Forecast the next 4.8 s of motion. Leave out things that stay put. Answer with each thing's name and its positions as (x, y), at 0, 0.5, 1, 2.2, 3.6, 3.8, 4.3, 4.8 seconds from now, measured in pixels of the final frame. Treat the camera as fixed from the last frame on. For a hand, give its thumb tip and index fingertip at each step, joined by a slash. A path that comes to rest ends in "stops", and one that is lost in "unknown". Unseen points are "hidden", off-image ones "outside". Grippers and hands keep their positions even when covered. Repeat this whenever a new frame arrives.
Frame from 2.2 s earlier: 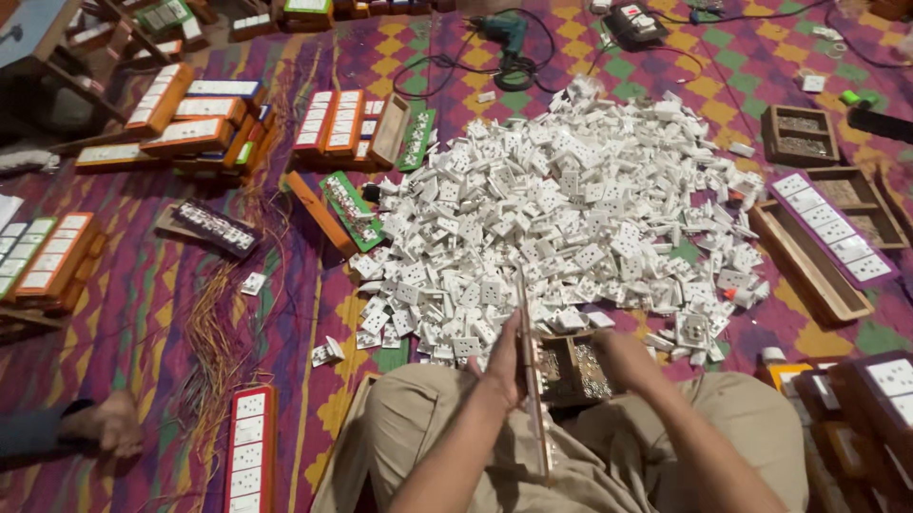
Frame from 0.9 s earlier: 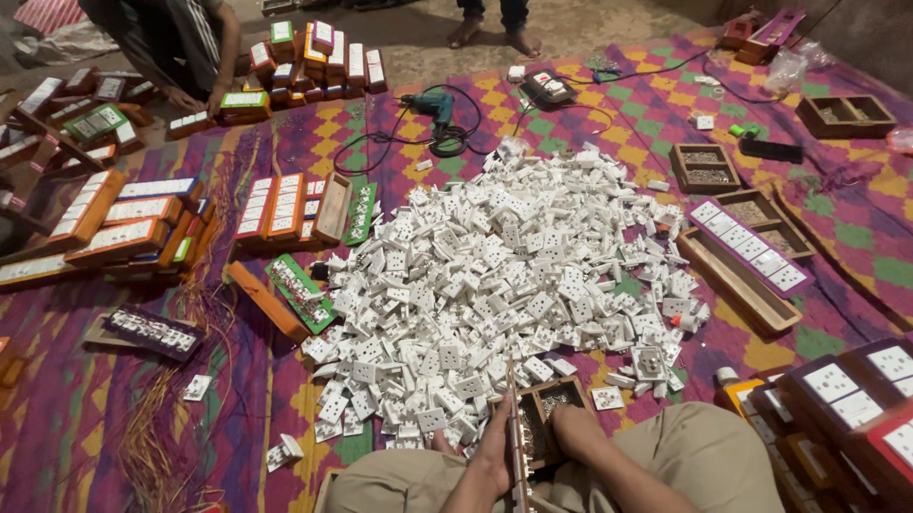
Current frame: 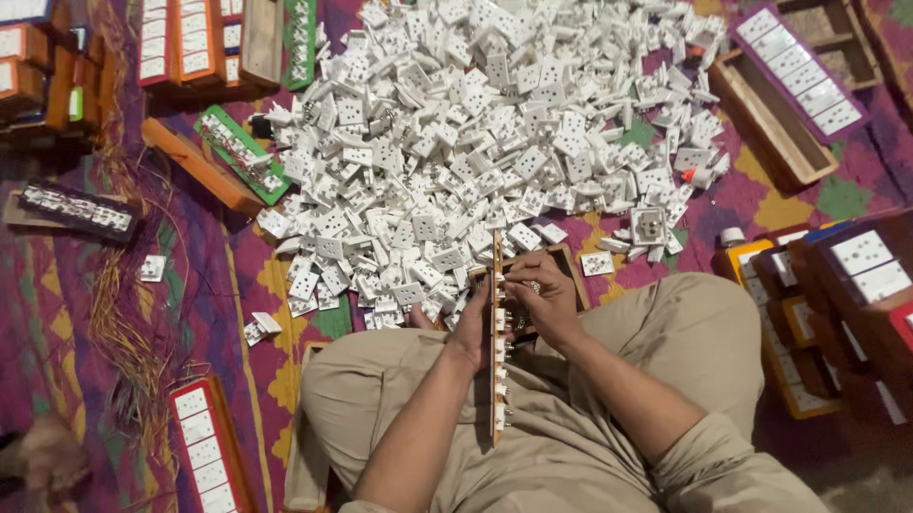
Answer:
left hand: (485, 277)/(508, 291) (483, 286)/(507, 298) (488, 282)/(512, 294) (486, 287)/(513, 301) (491, 280)/(515, 291) (493, 279)/(518, 286) (515, 281)/(525, 280) (479, 271)/(495, 274)
right hand: (511, 288)/(510, 280) (504, 296)/(504, 289) (507, 291)/(507, 282) (503, 296)/(504, 285) (527, 301)/(525, 282) (528, 294)/(528, 273) (543, 282)/(544, 285) (542, 286)/(545, 285)

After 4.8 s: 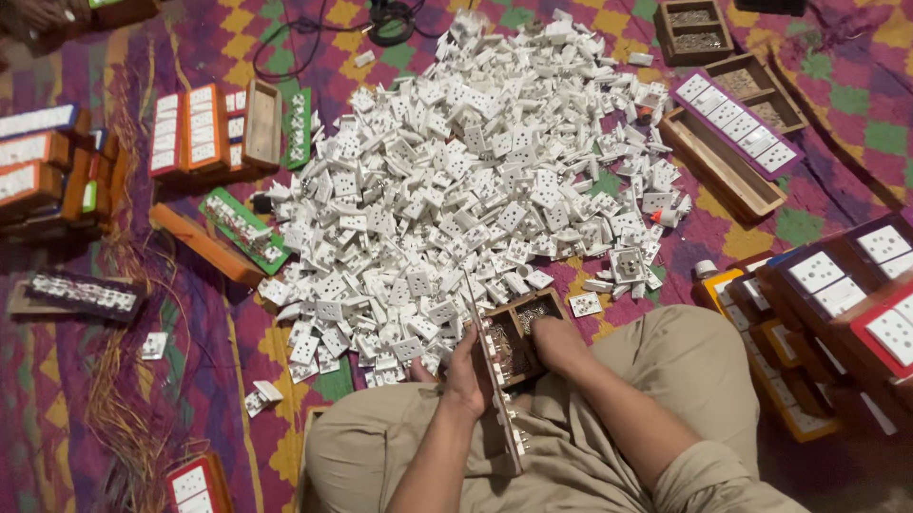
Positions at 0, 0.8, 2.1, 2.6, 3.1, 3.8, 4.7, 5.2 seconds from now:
yellow switchboard panel: (495, 373) (493, 379) (499, 390) (496, 387) (497, 385) (495, 385) (436, 302) (397, 337)
left hand: (473, 325)/(488, 326) (473, 334)/(497, 327) (486, 342)/(500, 338) (481, 340)/(502, 334) (485, 338)/(503, 335) (484, 333)/(504, 327) (465, 314)/(436, 243) (436, 340)/(423, 275)
right hand: (536, 335)/(539, 334) (523, 326)/(518, 318) (504, 349)/(502, 337) (511, 357)/(513, 341) (519, 356)/(517, 335) (511, 354)/(504, 331) (522, 320)/(520, 310) (549, 317)/(546, 299)

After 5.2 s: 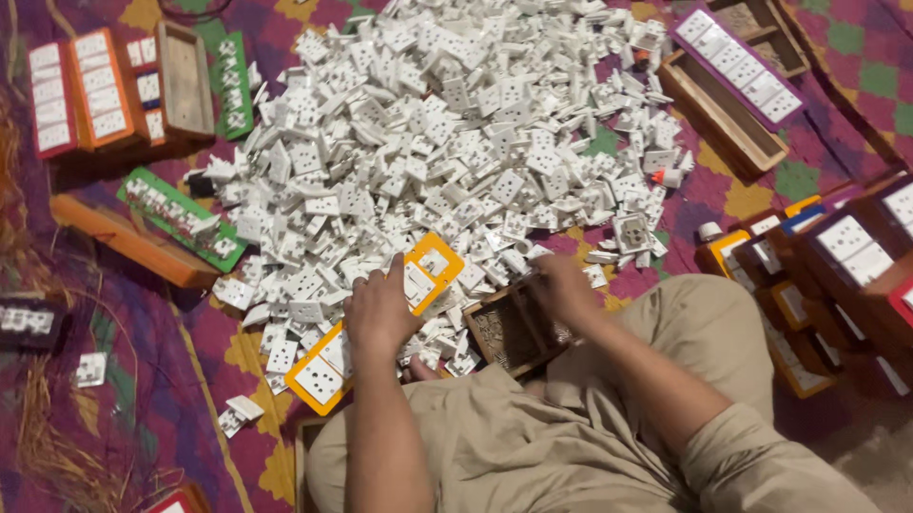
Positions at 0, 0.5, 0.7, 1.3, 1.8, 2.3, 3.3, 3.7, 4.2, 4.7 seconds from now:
yellow switchboard panel: (375, 323) (399, 319) (398, 318) (436, 309) (454, 312) (460, 301) (475, 269) (469, 282) (424, 276) (343, 273)
white socket module: hidden hidden (543, 236) (514, 288) (527, 301) (551, 314) hidden hidden hidden (523, 342)
left hand: (419, 322)/(398, 252) (442, 319)/(426, 255) (431, 309)/(430, 254) (460, 330)/(481, 260) (474, 337)/(500, 269) (484, 342)/(480, 253) (482, 303)/(465, 288) (476, 310)/(480, 297) (463, 319)/(447, 279) (327, 275)/(338, 233)
right hand: (535, 284)/(530, 265) (528, 250)/(533, 224) (557, 232)/(535, 222) (518, 277)/(512, 268) (540, 332)/(526, 263) (544, 345)/(571, 282) (499, 317)/(501, 293) (493, 298)/(506, 272) (514, 309)/(494, 300) (536, 355)/(510, 323)

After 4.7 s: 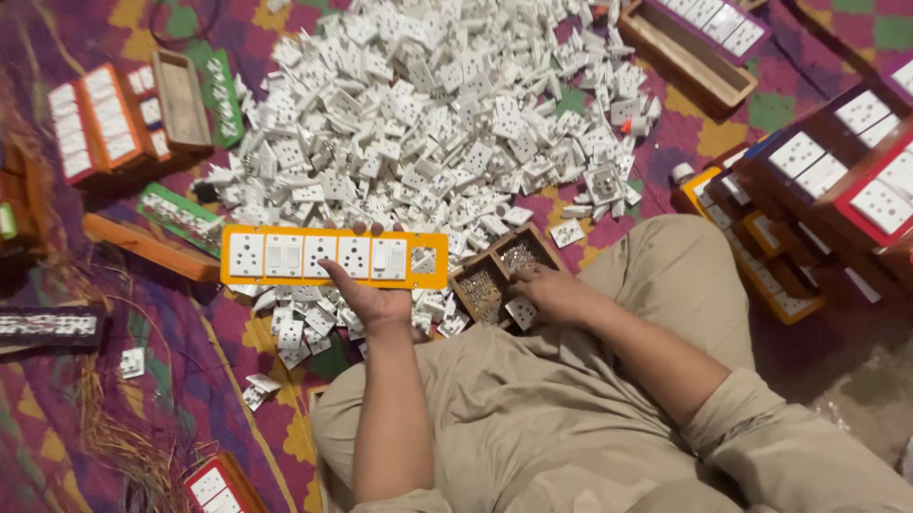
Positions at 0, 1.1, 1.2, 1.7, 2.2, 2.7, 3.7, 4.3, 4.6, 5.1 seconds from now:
yellow switchboard panel: (335, 258) (375, 258) (373, 257) (376, 258) (395, 244) (411, 251) (406, 243) (389, 271) (396, 267) (408, 272)
white socket module: (522, 311) (462, 272) (461, 274) (446, 267) (465, 266) (478, 278) (477, 255) (473, 296) (483, 297) (495, 298)
left hand: (318, 261)/(328, 223) (342, 280)/(375, 226) (334, 281)/(367, 226) (337, 270)/(371, 230) (352, 253)/(393, 216) (371, 257)/(414, 225) (351, 250)/(393, 208) (355, 286)/(394, 238) (371, 290)/(411, 243) (390, 294)/(428, 247)
right hand: (536, 322)/(507, 294) (467, 306)/(471, 248) (486, 290)/(501, 242) (492, 306)/(481, 288) (480, 304)/(461, 290) (476, 302)/(463, 270) (489, 218)/(485, 211) (508, 282)/(505, 274) (488, 313)/(485, 300) (502, 318)/(492, 307)

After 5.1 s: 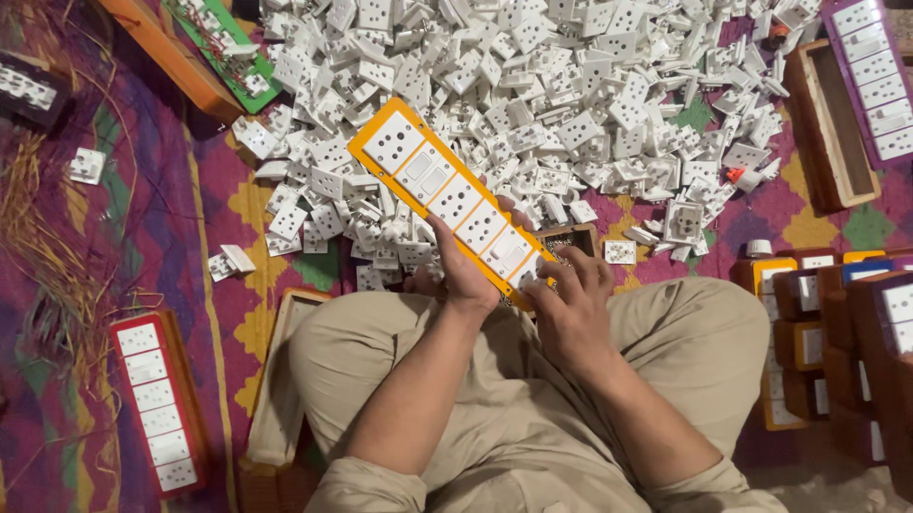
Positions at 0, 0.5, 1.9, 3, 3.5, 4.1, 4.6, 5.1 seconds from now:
yellow switchboard panel: (452, 204) (454, 205) (476, 193) (469, 182) (475, 192) (484, 194) (488, 183) (439, 179)
white socket module: (529, 274) (529, 272) (505, 264) (513, 258) (524, 263) (535, 240) (530, 245) (491, 232)
left hand: (423, 219)/(483, 187) (421, 223)/(486, 194) (364, 281)/(369, 219) (269, 298)/(202, 236) (457, 171)/(515, 165) (437, 179)/(500, 171) (446, 162)/(515, 164) (395, 166)/(446, 143)
right hand: (527, 297)/(526, 283) (533, 300)/(523, 280) (534, 266)/(519, 249) (545, 256)/(531, 238) (555, 257)/(536, 241) (525, 269)/(519, 242) (499, 267)/(495, 231) (533, 221)/(533, 213)

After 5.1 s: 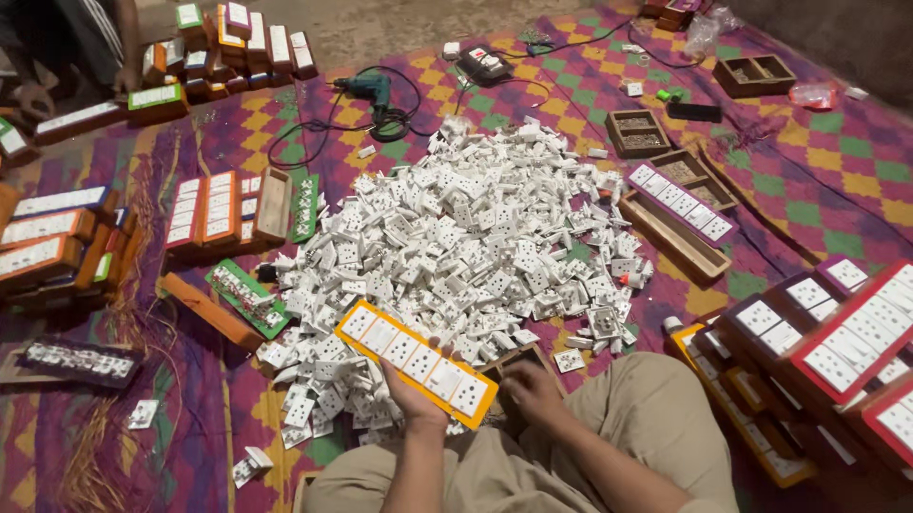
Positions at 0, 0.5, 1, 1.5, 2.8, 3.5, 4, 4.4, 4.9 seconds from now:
yellow switchboard panel: (417, 365) (411, 357) (425, 354) (426, 355) (470, 343) (448, 317) (442, 321) (432, 332) (450, 348)
white socket module: (469, 396) (484, 395) (494, 394) (494, 400) hidden hidden hidden hidden hidden
left hand: (379, 364)/(416, 337) (385, 367)/(424, 336) (406, 368)/(459, 341) (409, 373)/(458, 344) (498, 392)/(489, 365) (467, 390)/(462, 346) (453, 390)/(457, 348) (446, 405)/(447, 360) (462, 421)/(462, 371)
right hand: (502, 378)/(500, 372) (512, 392)/(509, 383) (515, 386)/(510, 376) (514, 392)/(509, 385) (514, 414)/(509, 396) (527, 408)/(523, 406) (519, 408)/(514, 408) (513, 398)/(509, 393) (494, 407)/(489, 398)

